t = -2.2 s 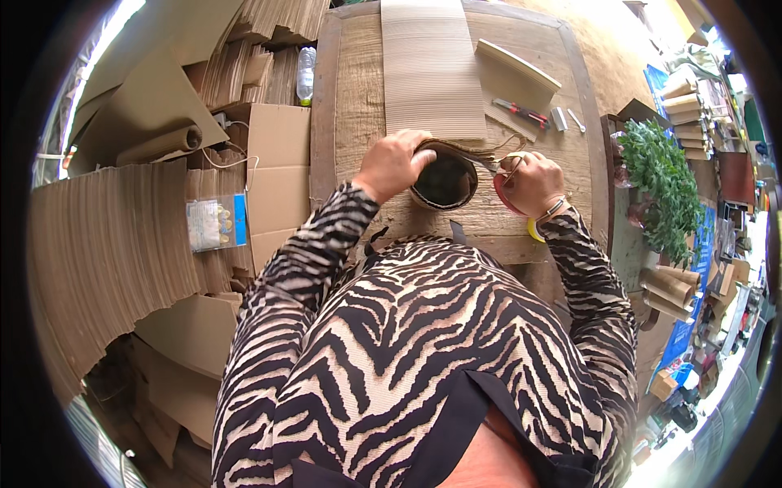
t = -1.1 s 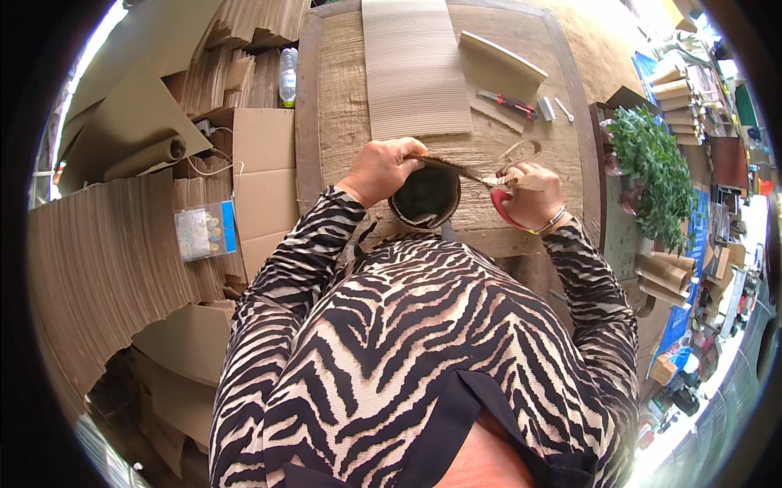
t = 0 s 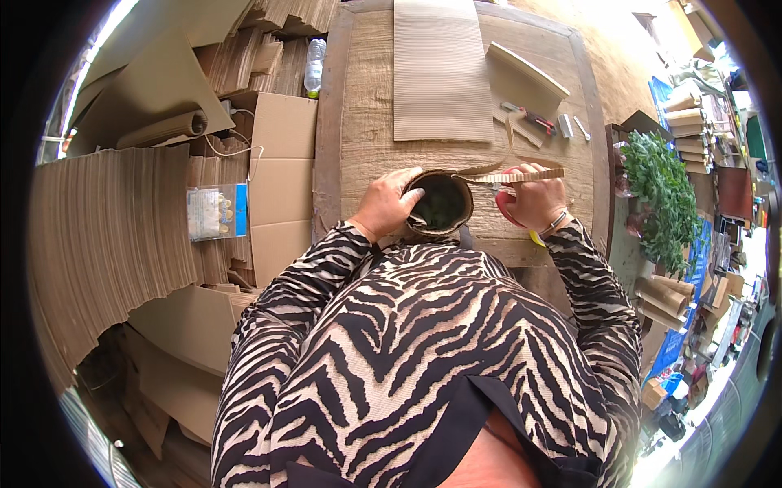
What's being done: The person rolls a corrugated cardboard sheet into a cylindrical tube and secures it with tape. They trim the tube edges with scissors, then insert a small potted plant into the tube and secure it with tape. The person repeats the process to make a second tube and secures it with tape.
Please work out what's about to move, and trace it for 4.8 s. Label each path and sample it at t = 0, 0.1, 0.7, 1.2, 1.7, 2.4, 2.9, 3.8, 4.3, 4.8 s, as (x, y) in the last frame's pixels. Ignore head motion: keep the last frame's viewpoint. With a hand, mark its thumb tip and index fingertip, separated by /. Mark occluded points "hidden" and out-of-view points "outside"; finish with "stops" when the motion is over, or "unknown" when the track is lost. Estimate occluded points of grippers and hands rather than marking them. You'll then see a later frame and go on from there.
red-handled scissors: (500, 190) (493, 188) (484, 178) (513, 185) (561, 183) stops
long thin cardboard strip: (507, 178) (500, 170) (464, 159) (407, 114) stops
short thin cardboard strip: (510, 137) (512, 115) (500, 129) (490, 141) stops
left hand: (421, 189)/(421, 170) (422, 191)/(426, 174) (423, 187)/(430, 170) (422, 206)/(409, 157) (388, 203)/(400, 183) (413, 204)/(402, 172) (417, 197)/(408, 173) (418, 187)/(414, 166) (424, 175)/(424, 165) (415, 169)/(415, 144)
right hand: (501, 192)/(508, 175) (498, 191)/(505, 177) (493, 182)/(496, 174) (515, 192)/(524, 190) (558, 191)/(566, 190) (437, 188)/(428, 176) (440, 192)/(438, 181) (432, 172)/(430, 165) (439, 177)/(440, 167) (429, 170)/(432, 165)

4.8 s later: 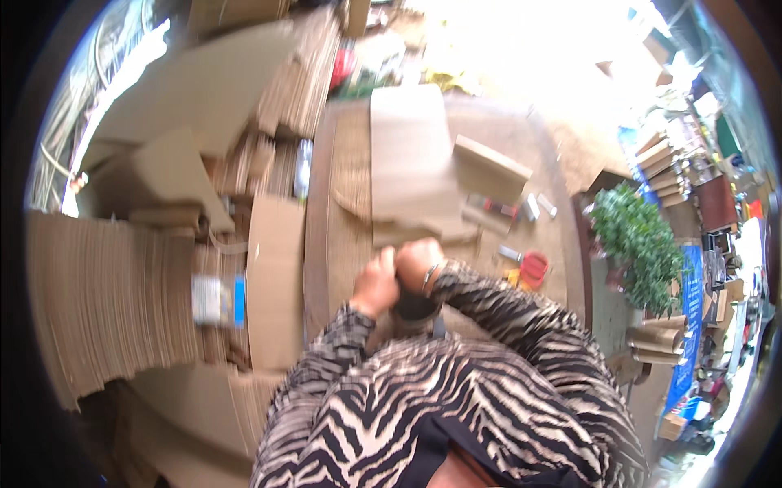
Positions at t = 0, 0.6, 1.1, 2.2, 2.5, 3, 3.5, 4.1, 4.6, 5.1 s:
rolled cardboard tube with plant inside: (414, 305) (420, 306) (413, 302) (417, 305) (415, 306) (409, 295) (415, 287) (397, 263) (381, 243) (383, 250)
long thin cardboard strip: (373, 223) (373, 223) (373, 223) (373, 223) (420, 219) (633, 344) outside outside hidden hidden
short thin cardboard strip: (462, 240) (462, 240) (462, 240) (465, 203) (468, 200) (575, 349) outside (407, 453) hidden hidden
left hand: (395, 269)/(396, 247) (398, 268)/(397, 240) (393, 281)/(402, 256) (395, 297)/(401, 281) (392, 296)/(399, 281) (391, 276)/(399, 254) (406, 252)/(417, 223) (381, 231)/(385, 200) (385, 217)/(391, 190) (385, 225)/(392, 203)
right hand: (407, 269)/(411, 265) (409, 273)/(415, 269) (460, 247)/(458, 240) (445, 229)/(448, 219) (433, 228)/(430, 229) (578, 358)/(580, 361) outside (410, 469)/(404, 468) (370, 414)/(363, 413) (414, 418)/(412, 414)

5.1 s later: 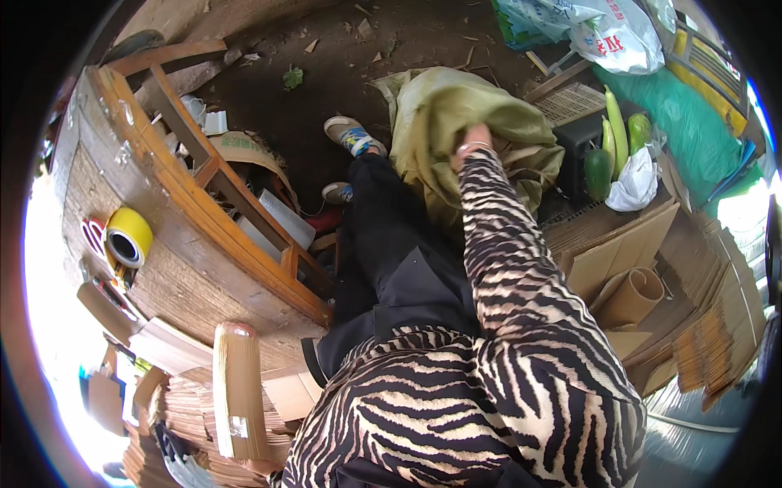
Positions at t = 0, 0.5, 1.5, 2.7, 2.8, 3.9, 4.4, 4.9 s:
rolled cardboard tube with plant inside: (240, 392) (245, 394) (244, 409) (250, 463) (250, 463) (234, 438) (230, 433) (231, 445)
folded white paper label: (86, 279) (86, 279) (86, 279) (208, 430) (212, 429) (214, 429) (205, 418) (223, 462)
olive green woven sack: (470, 137) (457, 129) hidden hidden hidden hidden hidden hidden
left hand: (227, 421)/(214, 423) (244, 424)/(233, 421) (245, 431)/(242, 420) (217, 454)/(216, 447) (221, 456)/(220, 447) (232, 430)/(224, 436) stops
right hand: (453, 131)/(450, 131) (455, 146)/(453, 144) (103, 250)/(98, 239) (219, 465)/(215, 453) (216, 463)/(213, 453) (211, 448)/(212, 454) (208, 426)/(197, 421) (230, 453)/(227, 455)

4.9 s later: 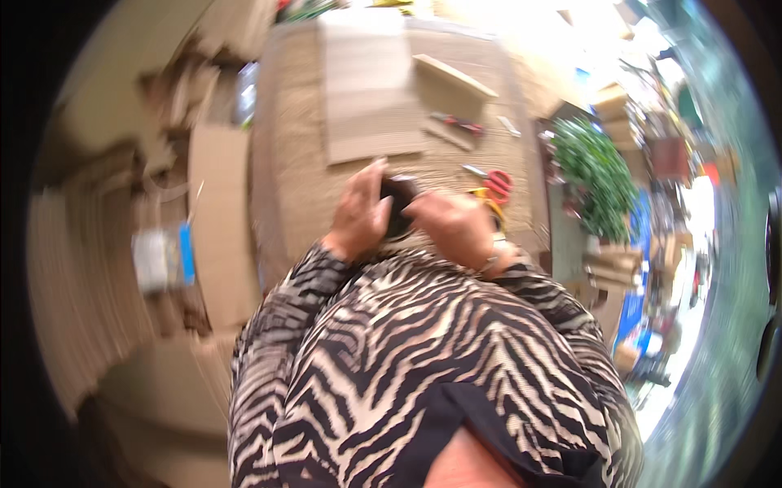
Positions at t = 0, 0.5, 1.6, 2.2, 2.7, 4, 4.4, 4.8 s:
rolled cardboard tube with plant inside: (398, 205) (458, 184) (608, 286) stops
folded white paper label: (404, 181) (512, 162) (623, 300) stops
long corrugated cardboard sheet: (369, 85) (369, 85) (369, 85) (369, 85) (369, 85) (355, 116) (375, 113) (399, 76)
left hand: (383, 200)/(378, 163) (331, 163)/(321, 145) (461, 234)/(459, 214) (492, 248)/(489, 230) (427, 265)/(417, 249) (350, 238)/(344, 209) (377, 201)/(378, 183) (507, 175)/(512, 164)
right hand: (419, 220)/(415, 208) (458, 213)/(468, 211) (607, 283)/(606, 288) (573, 272)/(581, 268) (530, 225)/(530, 217) (492, 267)/(499, 254) (520, 233)/(522, 229) (535, 218)/(536, 216)

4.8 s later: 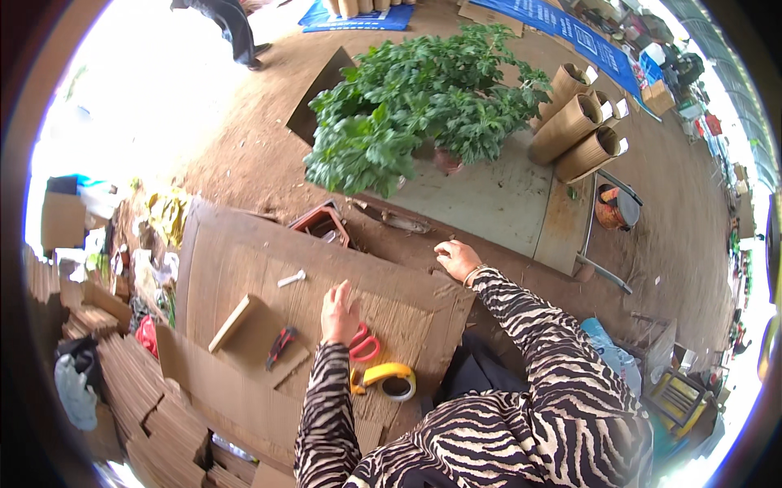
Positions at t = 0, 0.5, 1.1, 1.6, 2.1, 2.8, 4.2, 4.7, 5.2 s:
small leafy potted plant: hidden hidden (425, 123) (414, 123) (394, 128) (442, 61) (345, 407) (339, 411) (341, 419)
narrow white plant tag: hidden hidden hidden hidden hidden (411, 68) (355, 407) (341, 423) (354, 467)
left hand: (357, 303)/(346, 285) (365, 249)/(358, 238) (369, 251)/(363, 242) (367, 252)/(364, 243) (368, 252)/(365, 242) (376, 244)/(369, 237) (367, 424)/(369, 417) (348, 424)/(345, 422) (361, 470)/(360, 470)
right hand: (438, 259)/(438, 250) (447, 212)/(448, 207) (423, 154)/(427, 154) (413, 148)/(418, 146) (408, 147)/(415, 144) (425, 87)/(429, 73) (343, 404)/(330, 379) (333, 409)/(325, 381) (337, 416)/(328, 387)

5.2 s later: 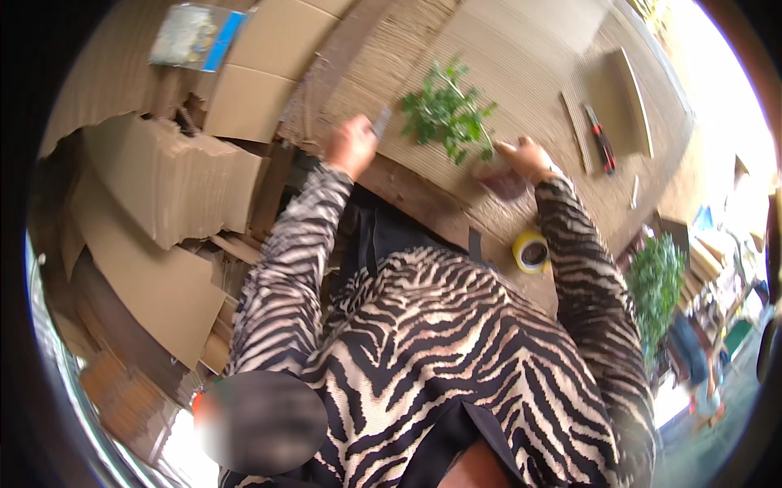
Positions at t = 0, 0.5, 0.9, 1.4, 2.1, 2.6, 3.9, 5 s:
long corrugated cardboard sheet: (513, 67) (513, 67) (486, 67) (497, 97) (486, 88) (481, 97) (511, 82) (566, 40)
small leafy potted plant: (468, 132) (476, 143) (475, 143) (473, 145) (474, 144) (464, 159) (465, 154) (492, 106)
narrow white plant tag: (381, 122) (361, 76) stops
left hand: (373, 133)/(371, 129) (451, 197)/(453, 193) (473, 185)/(475, 183) (469, 179)/(478, 179) (475, 183)/(480, 177) (467, 196)/(475, 192) (472, 199)/(478, 199) (513, 161)/(531, 150)
right hand: (494, 145)/(518, 141) (500, 172)/(529, 148) (502, 174)/(531, 149) (500, 174)/(529, 147) (504, 180)/(532, 150) (497, 192)/(524, 166) (487, 212)/(520, 172) (522, 175)/(546, 133)

